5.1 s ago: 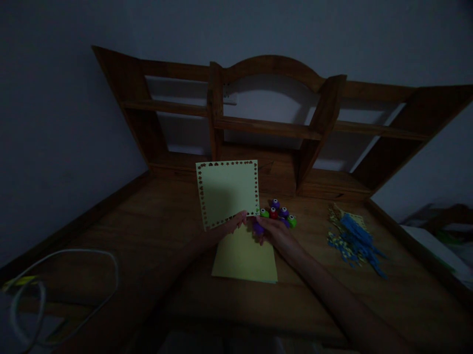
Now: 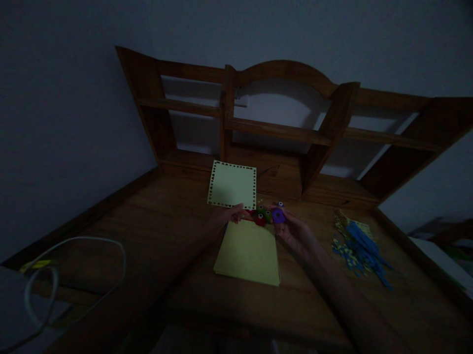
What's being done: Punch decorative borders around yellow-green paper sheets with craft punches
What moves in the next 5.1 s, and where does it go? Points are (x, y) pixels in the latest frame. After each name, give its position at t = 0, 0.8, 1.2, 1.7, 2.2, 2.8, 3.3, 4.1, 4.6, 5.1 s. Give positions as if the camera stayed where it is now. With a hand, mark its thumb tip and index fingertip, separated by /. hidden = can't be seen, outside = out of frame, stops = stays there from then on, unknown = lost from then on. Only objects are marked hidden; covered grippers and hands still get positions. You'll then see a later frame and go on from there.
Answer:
purple craft punch: (278, 215) (249, 241) stops
right hand: (281, 213)/(276, 208) (275, 236)/(272, 235) (275, 235)/(271, 236) (274, 221)/(273, 220) (278, 217)/(276, 217) (279, 214)/(277, 215) (278, 217)/(275, 213) (278, 216)/(275, 213) (280, 212)/(274, 212) (276, 217)/(275, 213)

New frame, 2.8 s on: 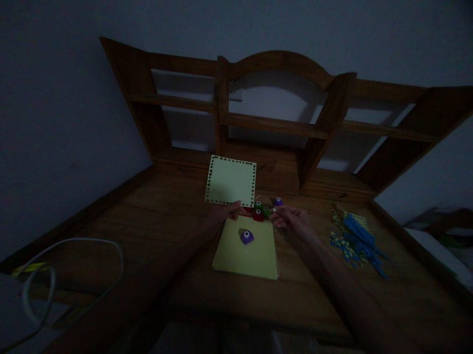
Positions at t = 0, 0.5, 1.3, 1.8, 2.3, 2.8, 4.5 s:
yellow-green paper sheet with punched border: (231, 181) (231, 181) (231, 181) (231, 181) (232, 180) (232, 180) (256, 210)
right hand: (276, 209)/(274, 210) (276, 212)/(272, 208) (276, 211)/(273, 209) (278, 207)/(271, 207) (274, 213)/(273, 208) (259, 231)/(256, 220) (283, 219)/(282, 216)

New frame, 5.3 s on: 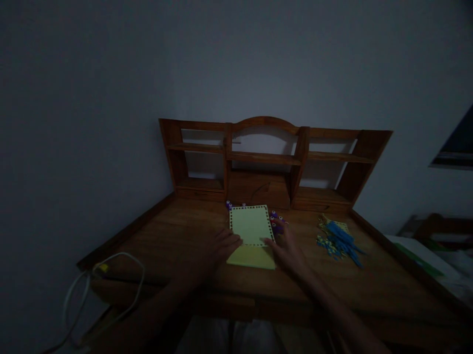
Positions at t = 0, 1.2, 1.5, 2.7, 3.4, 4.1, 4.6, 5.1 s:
yellow-green paper sheet with punched border: (251, 225) (248, 232) stops
left hand: (235, 252)/(243, 245) (245, 247)/(241, 249) (247, 248)/(241, 251) (250, 253)/(243, 244) (250, 253)/(244, 245) (239, 253)/(242, 243) (231, 255)/(241, 244) (216, 245)/(226, 236)
right hand: (269, 241)/(275, 222) (255, 248)/(257, 249) (254, 250)/(256, 251) (255, 253)/(259, 247) (256, 255)/(262, 246) (264, 253)/(268, 244) (271, 252)/(271, 243) (275, 245)/(270, 239)

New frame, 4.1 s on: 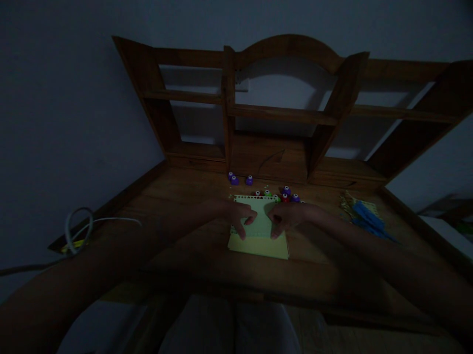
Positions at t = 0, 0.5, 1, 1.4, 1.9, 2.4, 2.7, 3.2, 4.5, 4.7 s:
left hand: (244, 238)/(248, 225) (234, 239)/(246, 226) (214, 232)/(227, 220) (241, 257)/(252, 242) (246, 261)/(259, 242) (252, 265)/(262, 242) (252, 265)/(263, 243) (258, 272)/(272, 250) (239, 272)/(248, 244) (231, 274)/(238, 243)
right hand: (275, 240)/(279, 227) (284, 240)/(283, 227) (291, 235)/(285, 225) (275, 254)/(260, 239) (275, 253)/(259, 243) (276, 255)/(261, 241) (282, 256)/(268, 243) (295, 260)/(279, 245) (271, 269)/(256, 245) (282, 269)/(268, 245)

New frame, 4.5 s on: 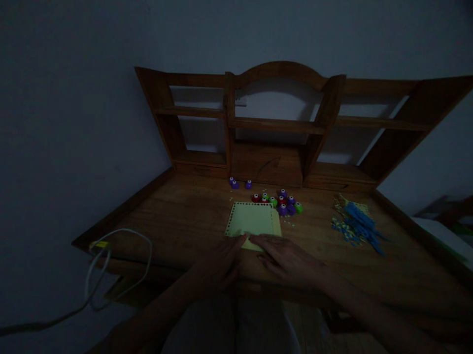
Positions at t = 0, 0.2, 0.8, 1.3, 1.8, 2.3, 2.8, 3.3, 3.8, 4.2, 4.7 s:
yellow-green paper sheet with punched border: (250, 220) (249, 220) (249, 223) (245, 224) (253, 223) (248, 223) (260, 217) stops
left hand: (238, 265)/(246, 238) (231, 267)/(238, 239) (223, 258)/(225, 233) (217, 233)/(216, 216) (237, 223)/(237, 214) (238, 217)/(233, 199) (241, 223)/(243, 213) (239, 229)/(244, 212) stops
right hand: (266, 260)/(253, 239) (276, 260)/(264, 239) (285, 245)/(276, 234) (243, 245)/(236, 228) (264, 239)/(256, 224) (260, 234)/(246, 225) (260, 232)/(255, 219) (237, 232)/(237, 220) (239, 231)/(239, 224) (238, 232)/(239, 226) (238, 232)/(238, 228)

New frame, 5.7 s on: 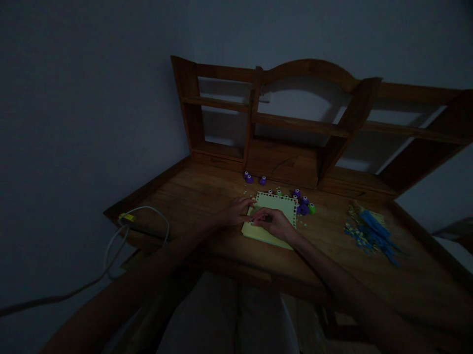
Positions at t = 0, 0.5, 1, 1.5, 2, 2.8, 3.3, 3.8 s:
right hand: (254, 223)/(253, 220) (255, 225)/(255, 219) (254, 224)/(254, 221) (256, 225)/(256, 221) (260, 227)/(259, 224) (264, 228)/(262, 221) (266, 231)/(266, 229) (266, 230)/(266, 226)

